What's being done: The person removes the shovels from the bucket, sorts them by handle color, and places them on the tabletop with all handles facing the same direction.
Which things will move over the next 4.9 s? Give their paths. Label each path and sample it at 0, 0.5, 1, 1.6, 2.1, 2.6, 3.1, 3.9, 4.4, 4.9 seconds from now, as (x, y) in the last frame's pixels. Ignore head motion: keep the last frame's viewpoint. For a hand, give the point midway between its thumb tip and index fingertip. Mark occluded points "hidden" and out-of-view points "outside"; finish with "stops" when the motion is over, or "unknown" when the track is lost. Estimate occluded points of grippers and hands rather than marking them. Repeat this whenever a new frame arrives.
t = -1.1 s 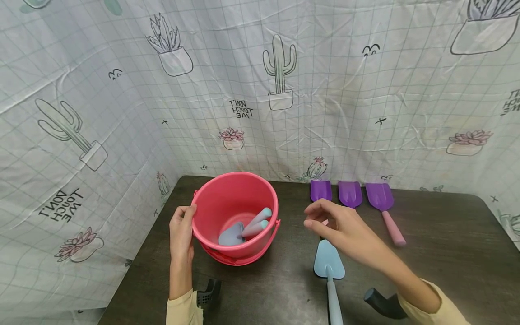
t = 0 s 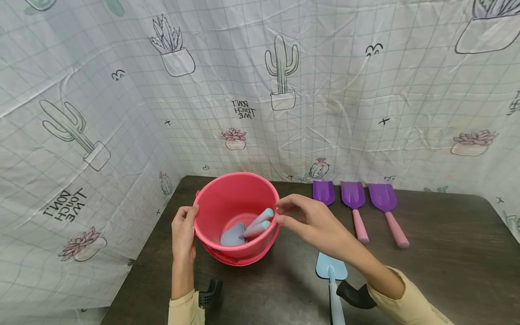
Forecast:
right hand: (283, 213) (271, 214) (260, 215) (247, 223) (247, 234) (251, 233) (255, 233) stops

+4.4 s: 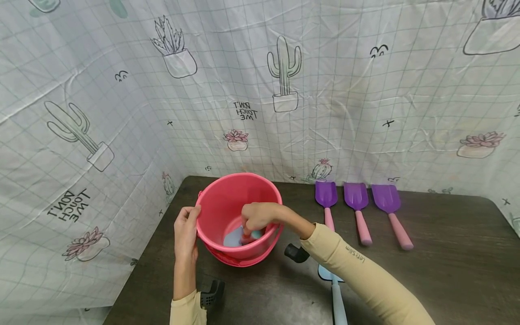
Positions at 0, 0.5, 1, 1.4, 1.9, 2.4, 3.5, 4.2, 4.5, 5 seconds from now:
light blue toy shovel: (241, 236) (240, 237) (238, 231) (237, 228) (238, 223) (242, 209) (254, 184) (265, 175) (271, 175) (278, 172)
right hand: (260, 232) (258, 231) (256, 224) (257, 221) (260, 215) (265, 202) (271, 193) (280, 184) (285, 182) (291, 180)

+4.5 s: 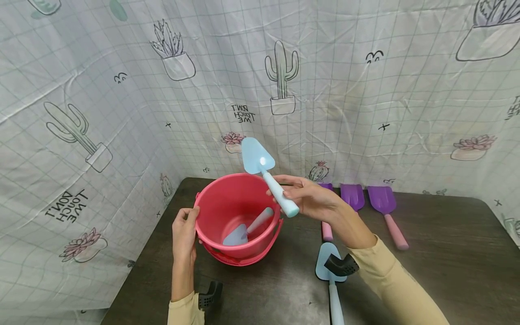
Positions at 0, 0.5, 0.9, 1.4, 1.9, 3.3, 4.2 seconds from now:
light blue toy shovel: (267, 177) (274, 175) (284, 175) (291, 177) (308, 185) (335, 201) (342, 219)
right hand: (282, 184) (288, 182) (297, 183) (307, 187) (315, 193) (341, 209) (353, 227)

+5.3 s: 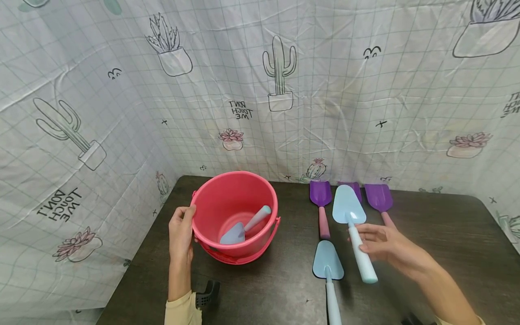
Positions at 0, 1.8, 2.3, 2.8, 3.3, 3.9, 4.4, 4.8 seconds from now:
light blue toy shovel: (353, 231) hidden (368, 273) (370, 281) (370, 287) (369, 289) stops

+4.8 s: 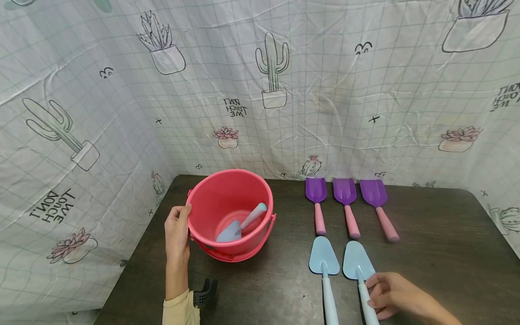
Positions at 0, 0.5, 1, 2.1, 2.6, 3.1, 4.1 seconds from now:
right hand: (375, 294) (378, 290) (370, 276) (349, 275) (341, 270) (336, 269) (316, 255)

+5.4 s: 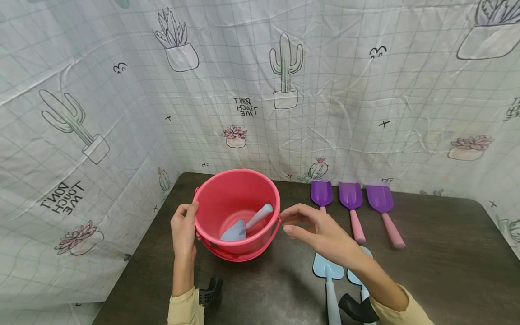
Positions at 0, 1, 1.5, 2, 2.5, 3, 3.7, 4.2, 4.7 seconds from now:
right hand: (290, 222) (277, 213) (271, 209) (261, 210) (254, 210) (251, 208) (249, 208) (250, 205) (250, 211)

